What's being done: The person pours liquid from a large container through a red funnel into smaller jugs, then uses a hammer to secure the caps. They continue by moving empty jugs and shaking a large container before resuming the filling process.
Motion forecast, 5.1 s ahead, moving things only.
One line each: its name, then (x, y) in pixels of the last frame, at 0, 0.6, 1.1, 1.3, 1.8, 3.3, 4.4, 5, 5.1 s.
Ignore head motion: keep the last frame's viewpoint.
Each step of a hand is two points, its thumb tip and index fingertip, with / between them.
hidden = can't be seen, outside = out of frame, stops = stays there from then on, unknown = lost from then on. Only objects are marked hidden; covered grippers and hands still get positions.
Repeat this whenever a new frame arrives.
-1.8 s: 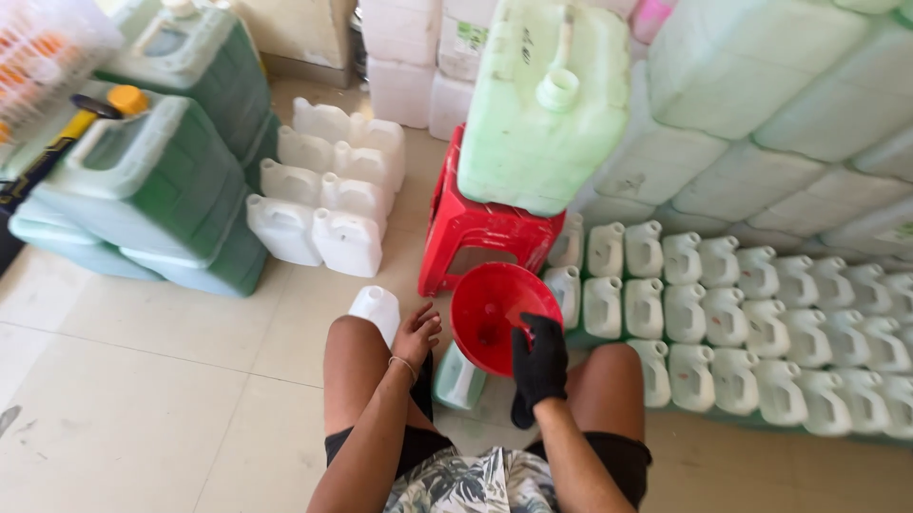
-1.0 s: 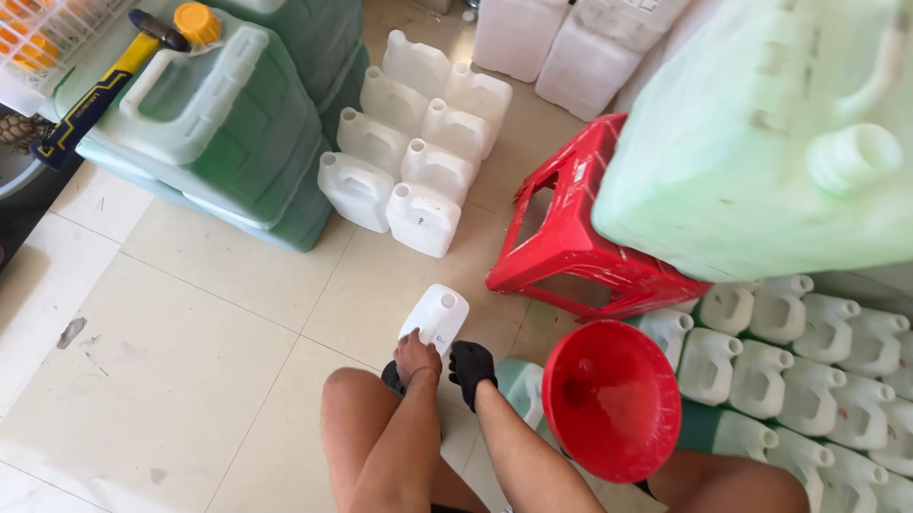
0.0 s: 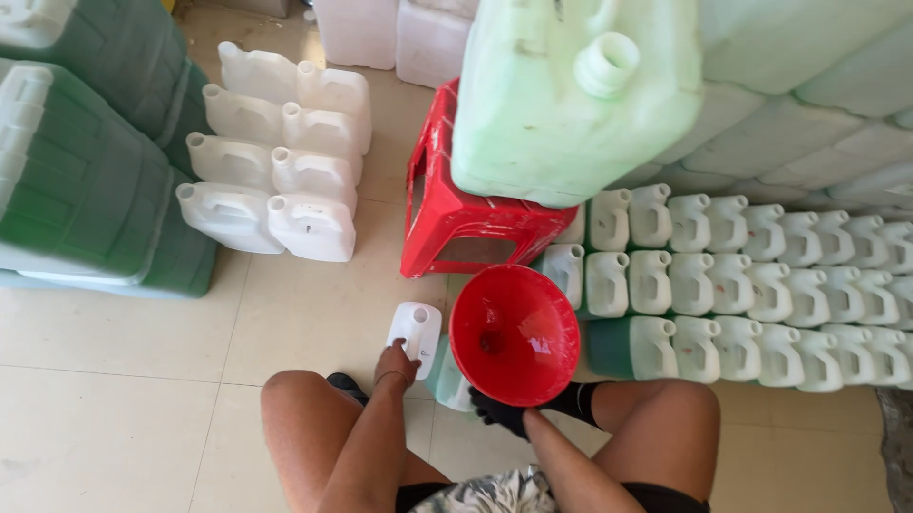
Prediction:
red funnel: (514, 335) (522, 316) (455, 279) (458, 283) (462, 301) (462, 301) (420, 304) (515, 334) (523, 332)
small white plastic jug: (414, 338) (424, 353) (424, 353) (424, 353) (424, 353) (424, 353) (435, 371) (498, 403) (504, 403)
small jug of green liquid: (449, 379) (449, 379) (449, 379) (449, 379) (449, 379) (598, 369) (649, 362) stops
left hand: (417, 360)/(402, 340) (457, 311)/(452, 290) (385, 277)/(383, 258) (388, 282)/(387, 264) (381, 343)/(372, 333) (594, 405)/(584, 389) (427, 383)/(408, 366) (495, 394)/(482, 377) (498, 392)/(483, 374)
right hand: (491, 377)/(488, 371) (581, 307)/(575, 294) (514, 264)/(508, 253) (515, 268)/(510, 257) (539, 334)/(534, 337) (589, 383)/(590, 383) (530, 309)/(531, 296) (571, 342)/(573, 314) (576, 341)/(580, 312)

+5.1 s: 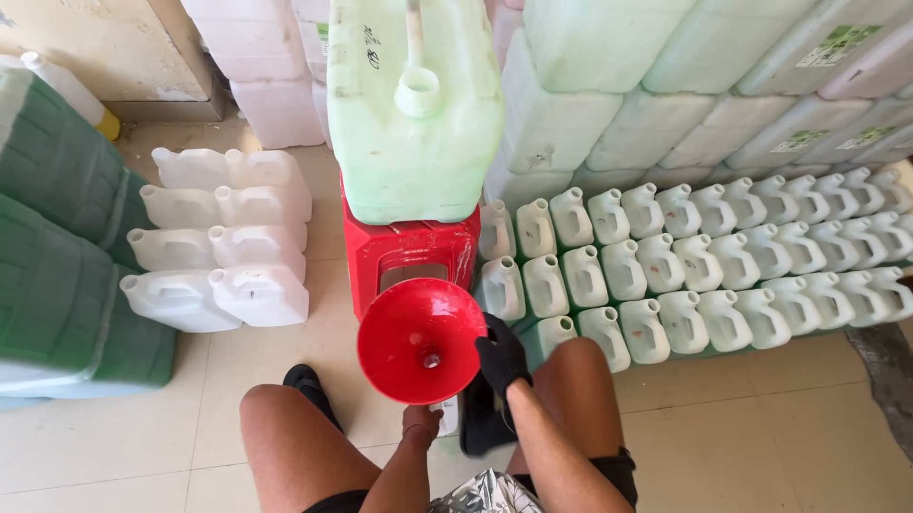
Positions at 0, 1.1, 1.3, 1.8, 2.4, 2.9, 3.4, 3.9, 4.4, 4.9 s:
red funnel: (422, 341) (430, 357) stops
small white plastic jug: (447, 415) (419, 420) stops
large pale green uncapped container: (414, 107) (414, 107) (414, 107) (421, 92) (434, 189) (437, 218) (440, 274) (435, 297) (395, 223) (377, 261)
left hand: (441, 406)/(428, 394) (350, 358)/(334, 344) (357, 310)/(335, 296) (361, 197)/(404, 212) (363, 331)/(362, 312) (361, 352)/(364, 329) (344, 275)/(358, 280) (325, 277)/(355, 270) (259, 220)/(297, 199) (261, 256)/(285, 226)
right hand: (478, 339)/(479, 314) (485, 265)/(492, 243) (483, 73)/(484, 57) (419, 58)/(429, 24) (441, 238)/(437, 228) (450, 326)/(448, 326) (449, 383)/(455, 387) (470, 403)/(469, 389) (463, 348)/(458, 321) (461, 363)/(460, 341)

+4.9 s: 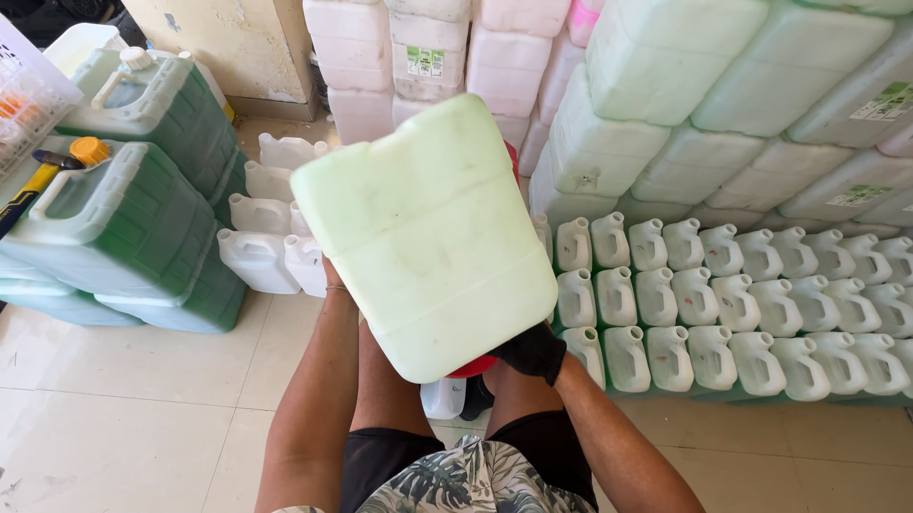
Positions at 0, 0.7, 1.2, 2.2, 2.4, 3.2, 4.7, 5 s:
large pale green uncapped container: (427, 238) (436, 219) (435, 217) (557, 233) (565, 252) (464, 215) (530, 233) (474, 223)
left hand: (333, 219)/(356, 200) (301, 256)/(341, 238) (320, 246)/(345, 239) (421, 297)/(397, 228) (435, 304)/(422, 237) (359, 247)/(348, 221) (411, 271)/(390, 221) (368, 258)/(356, 228)
right hand: (485, 346)/(487, 326) (503, 280)/(507, 265) (479, 233)/(478, 227) (514, 223)/(510, 218) (508, 222)/(504, 218) (500, 236)/(492, 233) (509, 252)/(502, 246) (503, 235)/(496, 229)

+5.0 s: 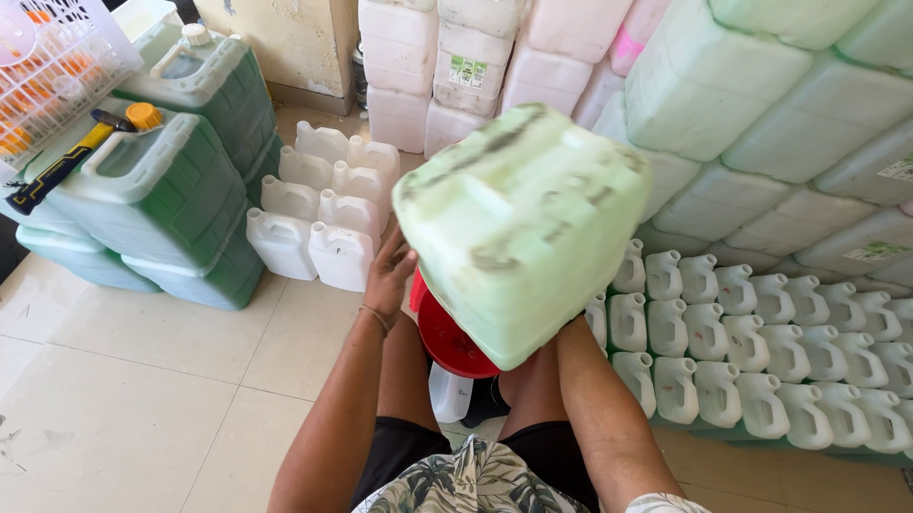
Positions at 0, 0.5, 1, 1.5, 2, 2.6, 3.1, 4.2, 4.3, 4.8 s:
large pale green uncapped container: (518, 231) (460, 218) (433, 181) (530, 141) (688, 103) outside outside outside outside hidden
left hand: (416, 252)/(405, 223) (375, 253)/(392, 238) (383, 280)/(400, 268) (452, 237)/(482, 245) (573, 155)/(563, 179) outside outside (405, 261)/(389, 274) (376, 298)/(361, 313) (151, 383)/(139, 389)
right hand: (540, 246)/(533, 240) (540, 217)/(532, 212) (534, 157)/(533, 145) (608, 107)/(595, 82) (756, 42)/(724, 32) outside outside (671, 189)/(706, 169) (622, 223)/(646, 211) (422, 270)/(445, 259)

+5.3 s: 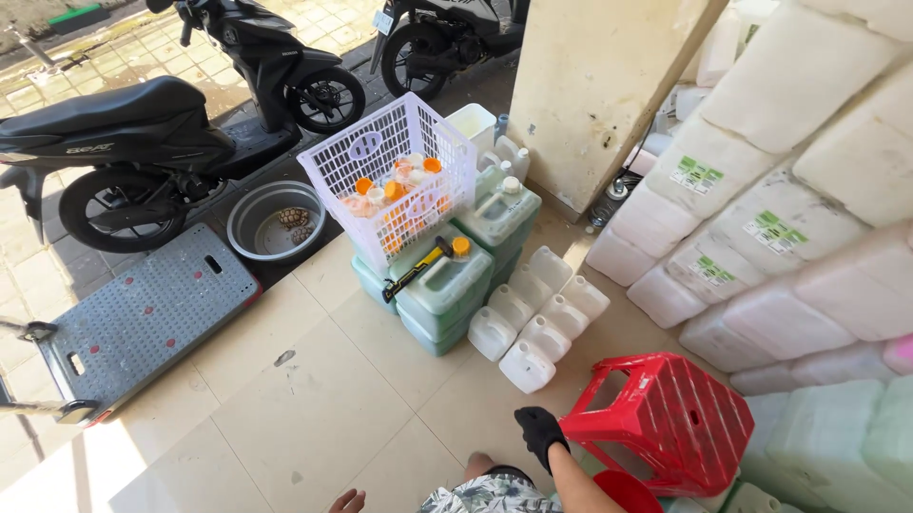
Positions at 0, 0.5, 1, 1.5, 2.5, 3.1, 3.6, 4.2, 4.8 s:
yellow and black hammer: (418, 268) (418, 268) (418, 268) (418, 268) (483, 250) (500, 213) (499, 211) (509, 202) (510, 197)
left hand: (369, 475)/(357, 481) (358, 263)/(355, 262) (405, 293)/(395, 276) (396, 292)/(402, 279) (447, 272)/(444, 265) (446, 284)/(439, 281) (444, 290)/(437, 287) (443, 290)/(436, 288) (434, 295)/(431, 291)
right hand: (511, 407)/(512, 411) (442, 225)/(442, 233) (434, 261)/(433, 268) (443, 264)/(439, 268) (479, 248)/(475, 254) (469, 250)/(484, 253) (475, 231)/(476, 239) (487, 223)/(493, 235) (442, 274)/(440, 284)

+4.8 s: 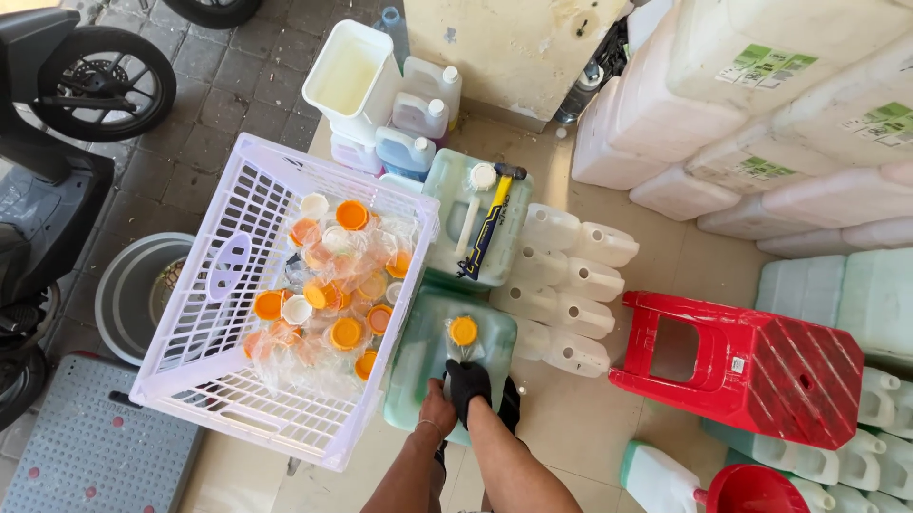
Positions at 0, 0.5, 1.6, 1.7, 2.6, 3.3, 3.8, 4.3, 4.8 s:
yellow and black hammer: (489, 221) (489, 221) (489, 221) (489, 221) (489, 221) (489, 221) (478, 194) (548, 234) outside
large green container with orange cap: (451, 366) (461, 407) (892, 406) (886, 414) outside outside stops
left hand: (452, 391)/(442, 380) (461, 434)/(448, 425) (871, 437)/(852, 400) (869, 420)/(853, 396) outside (478, 313)/(458, 304) (478, 247)/(445, 240) (536, 294)/(523, 293) (854, 475)/(854, 444)
right hand: (447, 358)/(449, 366) (458, 399)/(448, 414) (861, 424)/(855, 407) (880, 434)/(878, 415) outside (778, 341)/(796, 337) (605, 391)/(610, 379) (619, 360)/(615, 348) outside

